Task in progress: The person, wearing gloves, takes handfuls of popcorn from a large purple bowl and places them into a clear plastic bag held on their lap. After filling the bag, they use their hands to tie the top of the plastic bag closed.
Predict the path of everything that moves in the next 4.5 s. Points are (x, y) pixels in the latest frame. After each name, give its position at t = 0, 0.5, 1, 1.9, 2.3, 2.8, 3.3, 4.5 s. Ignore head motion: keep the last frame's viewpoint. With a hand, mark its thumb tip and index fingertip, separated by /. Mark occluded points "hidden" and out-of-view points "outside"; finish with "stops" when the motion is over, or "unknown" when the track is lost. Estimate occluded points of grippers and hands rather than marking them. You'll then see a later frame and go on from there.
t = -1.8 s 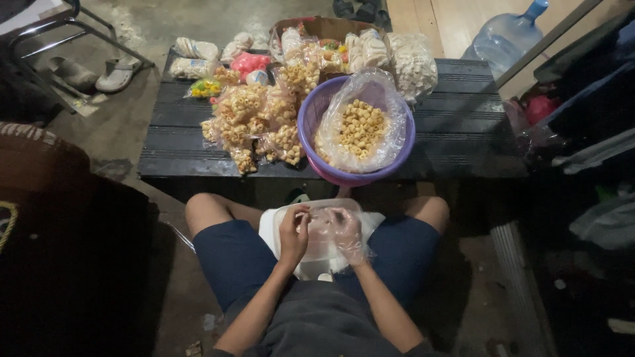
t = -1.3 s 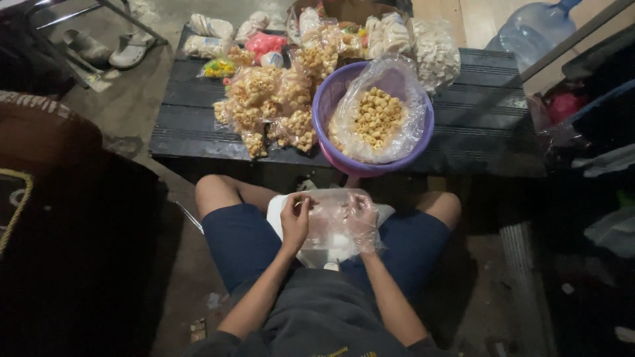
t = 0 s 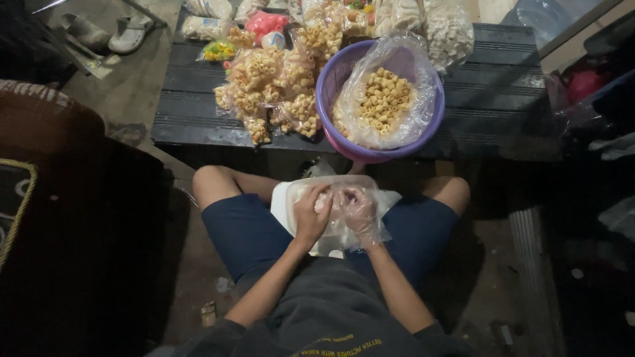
small clear plastic bag: (335, 200) (338, 195) (334, 176) (342, 170) (343, 164) (347, 186) (357, 208) (346, 198)
left hand: (334, 197)/(332, 186) (335, 197)/(335, 195) (336, 198)/(337, 196) (337, 185)/(338, 183) (337, 184)/(338, 181) (344, 199)/(346, 198) (346, 205)/(348, 205) (347, 203)/(345, 199)
right hand: (340, 192)/(343, 192) (338, 201)/(340, 202) (339, 193)/(339, 193) (344, 189)/(346, 185) (345, 187)/(346, 182) (351, 201)/(354, 204) (368, 202)/(369, 206) (346, 200)/(351, 200)

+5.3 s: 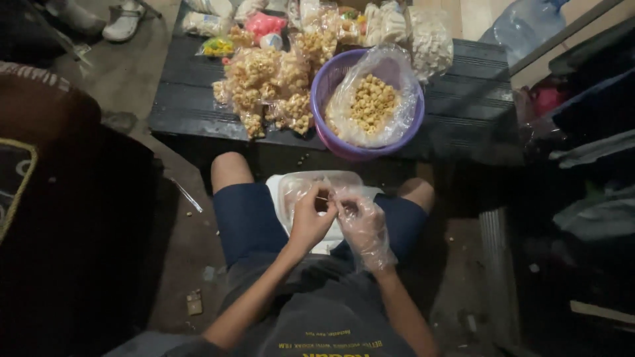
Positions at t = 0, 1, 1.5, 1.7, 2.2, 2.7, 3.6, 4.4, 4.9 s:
small clear plastic bag: (330, 196) (338, 199) (330, 205) (326, 207) (321, 204) (312, 196) (309, 199) (309, 192) (318, 198)
left hand: (335, 205)/(333, 197) (342, 215)/(343, 188) (333, 217)/(338, 189) (330, 219)/(336, 193) (337, 213)/(335, 188) (305, 183)/(319, 178) (305, 186)/(314, 181) (326, 198)/(314, 169) (333, 206)/(328, 179)
right hand: (336, 206)/(339, 203) (340, 200)/(347, 189) (326, 204)/(329, 211) (321, 214)/(325, 211) (332, 199)/(332, 195) (353, 133)/(360, 127) (344, 123)/(352, 124) (358, 122)/(358, 114) (330, 185)/(322, 188)

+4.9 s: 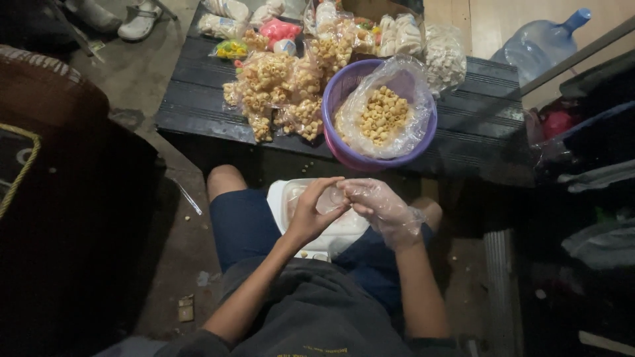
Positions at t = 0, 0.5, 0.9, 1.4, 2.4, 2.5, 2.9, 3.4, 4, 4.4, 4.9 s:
small clear plastic bag: (331, 198) (331, 200) (331, 200) (322, 199) (321, 190) (324, 192) (331, 197) (329, 200) (334, 201) (338, 198) (327, 214)
left hand: (347, 208)/(343, 179) (348, 211)/(341, 181) (350, 213)/(339, 181) (320, 176)/(321, 175) (333, 199)/(324, 169) (339, 203)/(329, 172) (347, 208)/(337, 178) (347, 209)/(336, 179) (348, 212)/(340, 177) (339, 207)/(332, 188) (315, 185)/(344, 192)
right hand: (347, 185)/(337, 187) (341, 191)/(339, 185) (337, 184)/(340, 181) (376, 130)/(379, 126) (370, 110)/(373, 105) (375, 118)/(381, 110) (339, 192)/(337, 180) (338, 189)/(335, 178) (335, 195)/(339, 189) (351, 190)/(353, 184) (330, 205)/(329, 193)

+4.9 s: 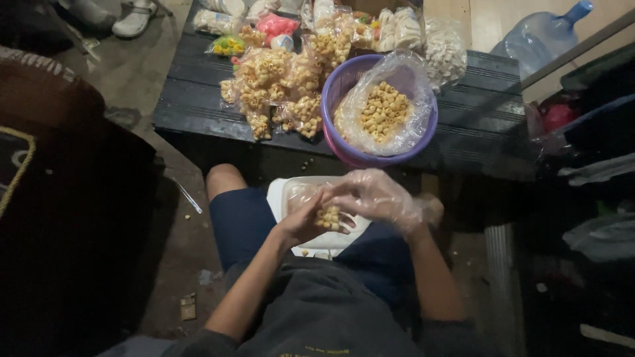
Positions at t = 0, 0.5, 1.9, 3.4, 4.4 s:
small clear plastic bag: (329, 212) (323, 199) (332, 192) (328, 202) (319, 193)
left hand: (317, 183)/(347, 189) (307, 171)/(340, 178) (353, 201)/(345, 175) (311, 179)/(340, 183) (305, 172)/(329, 172)
right hand: (333, 204)/(332, 191) (372, 125)/(376, 115) (341, 177)/(346, 161) (352, 162)/(348, 154) (357, 131)/(364, 125)

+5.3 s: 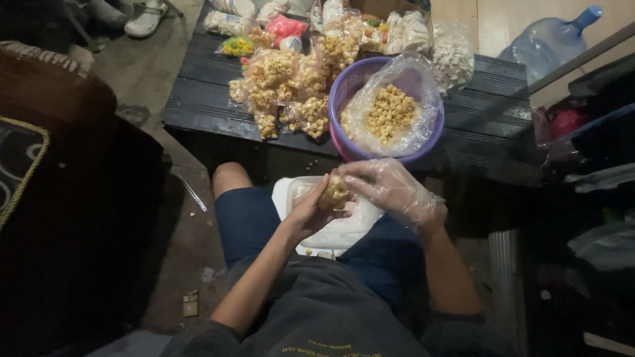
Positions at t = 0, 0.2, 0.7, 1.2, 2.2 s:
small clear plastic bag: (336, 189) (334, 193) (339, 192) (338, 199) (315, 77)
left hand: (327, 175)/(342, 179) (329, 178)/(342, 174) (337, 184)/(339, 174) (331, 186)/(335, 185) (322, 87)/(317, 84)
right hand: (342, 182)/(337, 172) (344, 186)/(341, 177) (345, 190)/(350, 180) (348, 189)/(352, 186) (343, 203)/(345, 201)

